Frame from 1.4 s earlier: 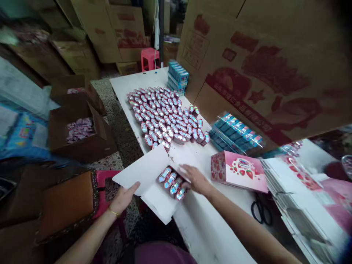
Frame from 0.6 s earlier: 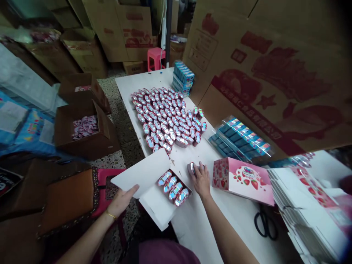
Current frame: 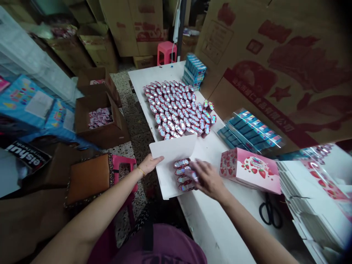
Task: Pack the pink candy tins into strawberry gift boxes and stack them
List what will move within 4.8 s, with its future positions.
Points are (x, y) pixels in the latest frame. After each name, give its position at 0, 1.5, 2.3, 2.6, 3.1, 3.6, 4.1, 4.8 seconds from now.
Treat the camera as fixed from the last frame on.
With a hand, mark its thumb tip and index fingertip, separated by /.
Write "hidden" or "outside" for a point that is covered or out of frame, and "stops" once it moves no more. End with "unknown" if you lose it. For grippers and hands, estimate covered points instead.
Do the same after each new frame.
pink strawberry gift box: (173, 172) (175, 172) (190, 177) (189, 176) (188, 175) (189, 176) (189, 181) (188, 186)
pair of pink candy tins: (193, 174) (180, 169) (180, 169) (180, 169) (180, 169) (180, 169) hidden hidden
pair of pink candy tins: hidden (201, 158) (175, 186) (179, 187) (178, 187) (178, 187) (178, 187) hidden
left hand: (163, 157)/(165, 152) (162, 155)/(163, 155) (186, 155)/(185, 154) (184, 156)/(184, 156) (178, 160)/(177, 152) (178, 173)/(178, 164) (175, 167)/(178, 163) (177, 198)/(182, 178)
right hand: (194, 182)/(191, 164) (199, 157)/(202, 147) (174, 196)/(173, 176) (178, 193)/(176, 175) (189, 190)/(191, 177) (201, 178)/(201, 170) (209, 177)/(202, 169) (196, 204)/(195, 180)

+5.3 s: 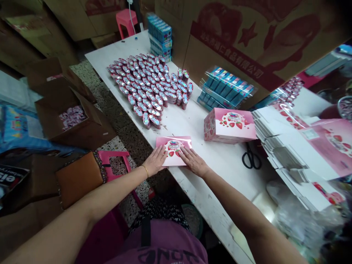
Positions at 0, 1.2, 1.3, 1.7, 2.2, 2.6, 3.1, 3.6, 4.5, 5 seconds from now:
pink strawberry gift box: (174, 150) (175, 153) (174, 154) (174, 154) (175, 152) (175, 151) (176, 150) (176, 150) (254, 114) (247, 115)
pink strawberry gift box: hidden (313, 141) (313, 141) (313, 141) (313, 141) (313, 141) (313, 141) (313, 141) (316, 139) (344, 144)
left hand: (167, 165)/(169, 151) (156, 164)/(155, 165) (156, 165)/(155, 167) (159, 164)/(158, 167) (160, 164)/(159, 166) (162, 165)/(159, 165) (164, 164)/(170, 155) (163, 162)/(164, 152) (234, 120)/(230, 112) (196, 130)/(195, 129)
right hand: (186, 162)/(179, 151) (191, 163)/(193, 166) (191, 164)/(193, 167) (183, 166)/(184, 151) (185, 164)/(185, 152) (185, 164)/(185, 153) (186, 163)/(185, 153) (187, 164)/(189, 152) (287, 136)/(302, 128) outside

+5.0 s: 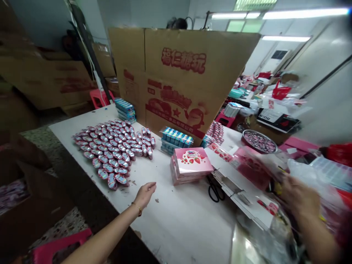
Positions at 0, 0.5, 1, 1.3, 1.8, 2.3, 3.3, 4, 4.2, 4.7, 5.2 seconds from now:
pink strawberry gift box: (250, 167) (167, 172) (109, 193) (95, 195) (99, 194) (125, 196) (146, 189) (152, 193) (153, 193) (152, 196) (150, 199)
left hand: (157, 185)/(157, 183) (123, 249)/(132, 187) outside/(59, 252) (18, 236)/(41, 211) (26, 214)/(55, 187) (72, 231)/(73, 218) (141, 220)/(143, 192) (142, 215)/(149, 196) (142, 215)/(148, 194) (139, 191)/(142, 180) (140, 188)/(142, 177)
right hand: (279, 174)/(275, 174) (173, 229)/(175, 221) (76, 237)/(102, 204) (137, 179)/(156, 154) (115, 192)/(117, 187) (147, 201)/(140, 202) (143, 197)/(142, 195) (159, 188)/(167, 173) (158, 188)/(164, 175) (160, 186)/(163, 182) (160, 200)/(164, 194)

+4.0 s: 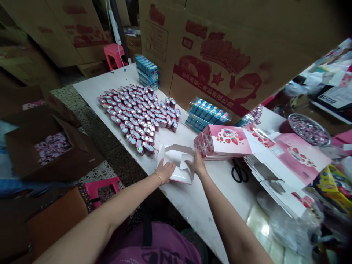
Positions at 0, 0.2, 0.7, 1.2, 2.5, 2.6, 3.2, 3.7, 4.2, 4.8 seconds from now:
pink strawberry gift box: (177, 163) (178, 163) (178, 165) (175, 167) (173, 169) (170, 169) (173, 168) (175, 170) (164, 182) (141, 186)
left hand: (170, 180)/(176, 165) (170, 180)/(176, 164) (170, 160)/(173, 151) (168, 158)/(170, 147) (162, 159)/(152, 146) (159, 165)/(150, 155) (162, 165)/(156, 156) (164, 169)/(159, 159) unknown
right hand: (188, 160)/(196, 148) (187, 160)/(192, 149) (188, 159)/(190, 156) (188, 171)/(190, 166) (189, 175)/(189, 163) (187, 176)/(185, 161) (178, 179)/(172, 174) (181, 170)/(185, 161) (174, 194)/(167, 191) (161, 175)/(156, 169)

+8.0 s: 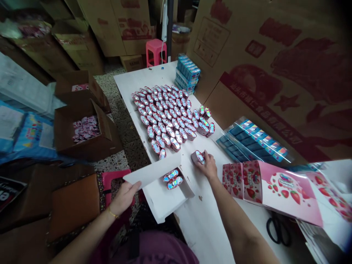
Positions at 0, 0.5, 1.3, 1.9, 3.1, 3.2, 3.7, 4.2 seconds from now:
pink strawberry gift box: (163, 189) (163, 188) (165, 185) (166, 184) (175, 175) (177, 174) (181, 174) (181, 174)
pair of pink candy tins: (199, 158) (178, 196) (190, 187) stops
pair of pink candy tins: hidden hidden (179, 136) (188, 157) (165, 172) (165, 171) (172, 171) (172, 171)
pair of pink candy tins: hidden hidden hidden hidden hidden (200, 128) (204, 123) (209, 158)
left hand: (142, 183)/(142, 186) (142, 178)/(144, 182) (142, 185)/(147, 188) (145, 179)/(150, 178) (164, 154)/(167, 153) (164, 155)/(167, 154) (164, 158)/(166, 159) (163, 154)/(164, 156)
right hand: (199, 162)/(205, 151) (187, 204)/(173, 194) (170, 148)/(174, 134) (186, 162)/(193, 149) (167, 183)/(161, 172) (171, 181)/(165, 171) (197, 125)/(208, 119) (205, 160)/(208, 154)

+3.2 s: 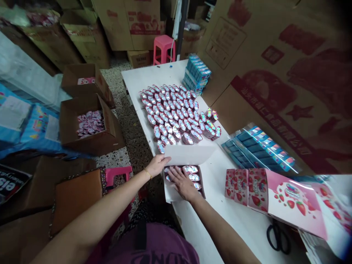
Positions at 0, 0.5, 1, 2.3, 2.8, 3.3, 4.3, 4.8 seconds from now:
pink strawberry gift box: (184, 177) (187, 177) (187, 177) (184, 179) (183, 186) (184, 179) (188, 179) (188, 190)
pair of pink candy tins: (172, 173) (179, 174) (179, 174) (179, 174) (179, 174) (179, 174) (179, 174) hidden
pair of pink candy tins: (210, 133) (210, 126) (215, 162) (177, 193) (183, 191) (183, 191) (183, 191) hidden
single pink candy tin: hidden hidden (210, 135) (210, 135) (207, 135) (206, 145) stops
left hand: (172, 157)/(174, 156) (171, 160)/(173, 161) (171, 156)/(170, 157) (168, 186)/(164, 175) (167, 185)/(163, 176) (166, 179)/(163, 169) (174, 172)/(172, 162) (180, 192)/(186, 178)
right hand: (176, 183)/(171, 173) (203, 128)/(215, 122) (210, 164)/(212, 157) (173, 193)/(169, 180) (205, 136)/(211, 131) (216, 155)/(211, 155) (206, 179)/(207, 168) (199, 190)/(197, 174)

